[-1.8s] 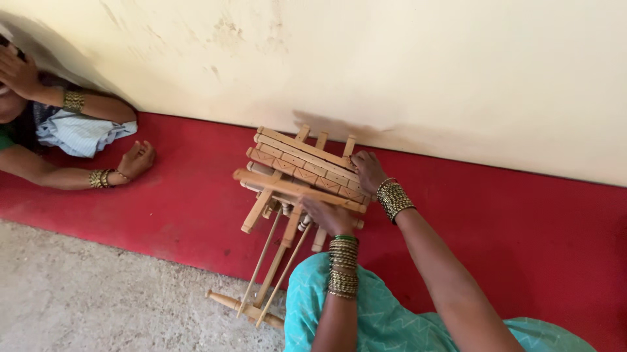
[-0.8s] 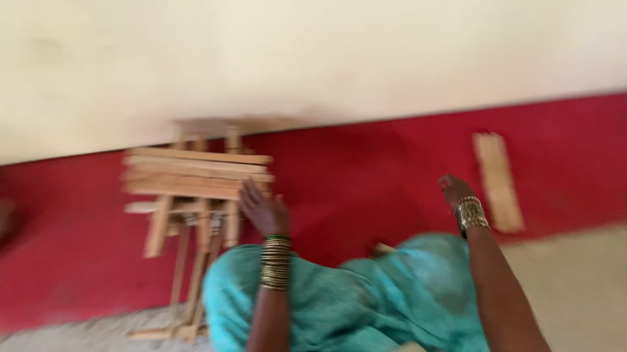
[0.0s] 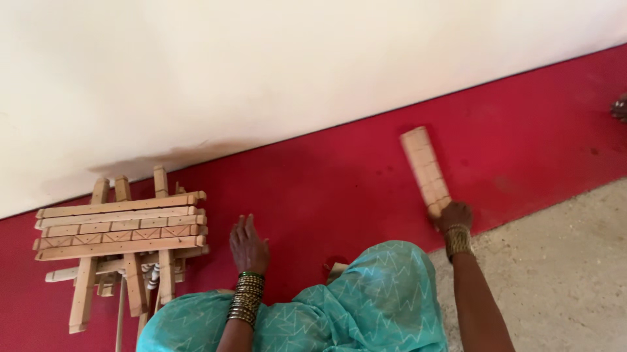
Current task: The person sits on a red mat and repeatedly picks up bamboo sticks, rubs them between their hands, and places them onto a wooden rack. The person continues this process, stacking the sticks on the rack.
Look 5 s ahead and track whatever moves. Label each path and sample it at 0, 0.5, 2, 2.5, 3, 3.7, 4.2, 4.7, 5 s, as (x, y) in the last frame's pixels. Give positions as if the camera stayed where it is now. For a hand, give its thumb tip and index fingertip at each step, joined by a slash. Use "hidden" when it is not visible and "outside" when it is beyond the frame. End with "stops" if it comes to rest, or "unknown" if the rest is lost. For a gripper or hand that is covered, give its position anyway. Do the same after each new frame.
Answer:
pale notched wooden stick: (418, 175) (367, 204) (295, 225) (284, 230) (277, 221) (190, 236) (132, 258) (123, 251) (121, 254)
notched wooden stick: (426, 173) (373, 200) (360, 212) stops
notched wooden stick with a dark knot: (434, 170) (377, 196) (374, 206) stops
left hand: (266, 240)/(250, 215) (276, 239)/(256, 215) (308, 250)/(304, 238) (250, 230)/(249, 215) (288, 189)/(278, 178) (171, 211)/(183, 203) (169, 231)/(158, 237) (138, 237)/(133, 236) (160, 243)/(134, 241)
right hand: (422, 213)/(450, 207) (403, 222)/(414, 209) (275, 206)/(287, 210) (274, 227)/(282, 230) (270, 236)/(281, 237) (269, 246)/(274, 241) (275, 240)/(292, 244) (329, 199)/(342, 209) (353, 197)/(367, 198)

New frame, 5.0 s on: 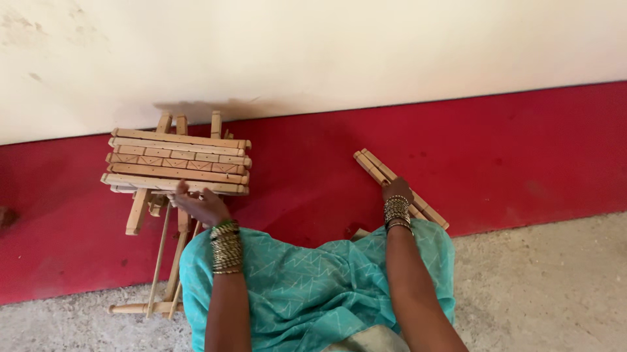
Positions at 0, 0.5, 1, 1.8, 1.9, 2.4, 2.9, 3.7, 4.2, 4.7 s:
notched wooden stick: (394, 191) (335, 182) (282, 195) (284, 188) (286, 195) (271, 189) (208, 185) (178, 199) (172, 199) (172, 199)
notched wooden stick with a dark knot: (406, 189) (406, 189) (406, 189) (406, 189) (406, 189) (406, 189) (406, 189) (406, 189) (375, 185) (282, 203)
left hand: (201, 188)/(180, 180) (279, 190)/(271, 175) (276, 192)/(274, 170) (297, 189)/(297, 179) (283, 184)/(284, 176) (251, 184)/(244, 172) (234, 186)/(208, 182) (215, 194)/(191, 206) (242, 190)/(208, 183) (259, 199)/(235, 178)
right hand: (380, 182)/(394, 186) (337, 186)/(349, 192) (294, 200)/(292, 195) (310, 195)/(312, 195) (309, 194)/(310, 193) (321, 185)/(312, 186) (306, 190)/(307, 183) (340, 169)/(345, 168) (372, 177)/(377, 175) (301, 213)/(298, 200)

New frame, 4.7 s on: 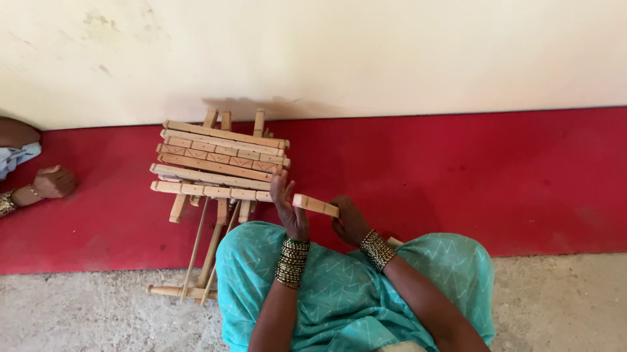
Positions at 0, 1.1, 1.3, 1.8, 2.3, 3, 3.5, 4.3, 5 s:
notched wooden stick with a dark knot: (318, 205) (302, 201) (283, 205) (290, 214) (379, 194) (353, 129) (288, 196) (447, 174) (447, 174)
left hand: (296, 199)/(275, 176) (321, 192)/(307, 181) (279, 191)/(289, 189) (249, 185)/(250, 171) (294, 182)/(290, 164) (323, 195)/(339, 185) (284, 186)/(282, 177) (282, 191)/(284, 195) (274, 182)/(282, 181)
right hand: (332, 217)/(331, 204) (326, 216)/(334, 211) (324, 220)/(333, 217) (349, 235)/(349, 236) (476, 149)/(466, 168) (331, 189)/(333, 191) (339, 227)/(354, 218) (464, 172)/(463, 192) (443, 176)/(439, 188)

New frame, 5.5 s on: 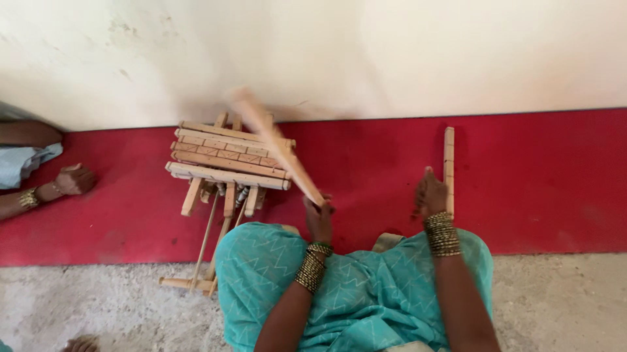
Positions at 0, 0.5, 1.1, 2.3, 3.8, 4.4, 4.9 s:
notched wooden stick: (279, 150) (377, 177) (366, 194) (287, 214) (459, 183) stops
left hand: (326, 199)/(320, 192) (365, 224)/(360, 215) (344, 202)/(343, 189) (240, 199)/(256, 198) (285, 196)/(282, 187) (289, 190)/(297, 191) (276, 185)/(276, 183)
right hand: (428, 162)/(423, 183) (412, 144)/(394, 137) (361, 167)/(360, 175) (342, 240)/(345, 229) (441, 216)/(462, 199) (362, 179)/(356, 185) (359, 217)/(346, 199)

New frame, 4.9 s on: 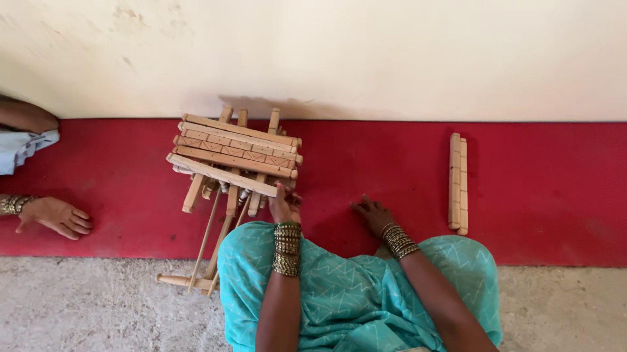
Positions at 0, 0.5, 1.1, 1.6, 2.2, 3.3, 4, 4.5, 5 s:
pale notched wooden stick: (226, 176) (322, 127) (344, 203) (349, 215) (327, 207) (401, 140) (485, 187) (477, 183) (485, 181)
left hand: (278, 182)/(278, 180) (316, 186)/(309, 185) (318, 198)/(317, 190) (346, 217)/(341, 192) (342, 201)/(339, 191) (328, 199)/(320, 180) (333, 214)/(336, 201) (338, 216)/(344, 206) (346, 219)/(351, 210)
right hand: (361, 219)/(348, 200) (363, 203)/(361, 201) (383, 181)/(380, 189) (352, 197)/(337, 192) (355, 195)/(349, 207) (422, 187)/(425, 192) (465, 223)/(479, 231) (441, 214)/(466, 218) (473, 211)/(490, 195)

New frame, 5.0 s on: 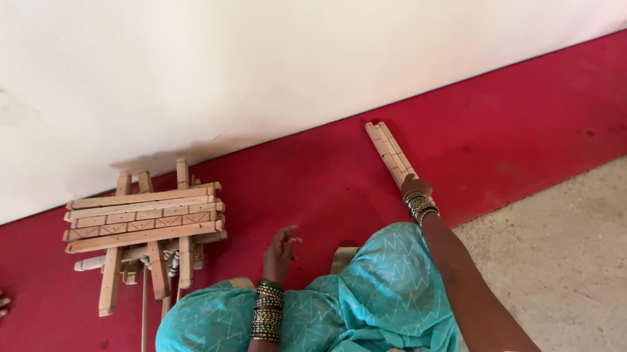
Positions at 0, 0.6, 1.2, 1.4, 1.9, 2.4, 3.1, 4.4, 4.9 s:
reddish-brown wooden stick: (145, 237) (145, 237) (145, 237) (145, 237) (145, 237) (152, 232) (338, 209) (236, 230) (248, 217)
left hand: (292, 238)/(295, 227) (295, 237)/(297, 225) (295, 236)/(294, 225) (276, 226)/(272, 218) (203, 210)/(212, 209) (231, 213)/(224, 209) (325, 247)/(326, 237) (243, 217)/(240, 210) (279, 219)/(269, 206)
right hand: (404, 184)/(413, 165) (416, 205)/(418, 215) (422, 190)/(415, 192) (390, 172)/(393, 177) (332, 201)/(346, 212) (334, 205)/(345, 213) (347, 163)/(345, 154) (292, 230)/(301, 222) (295, 219)/(297, 238)

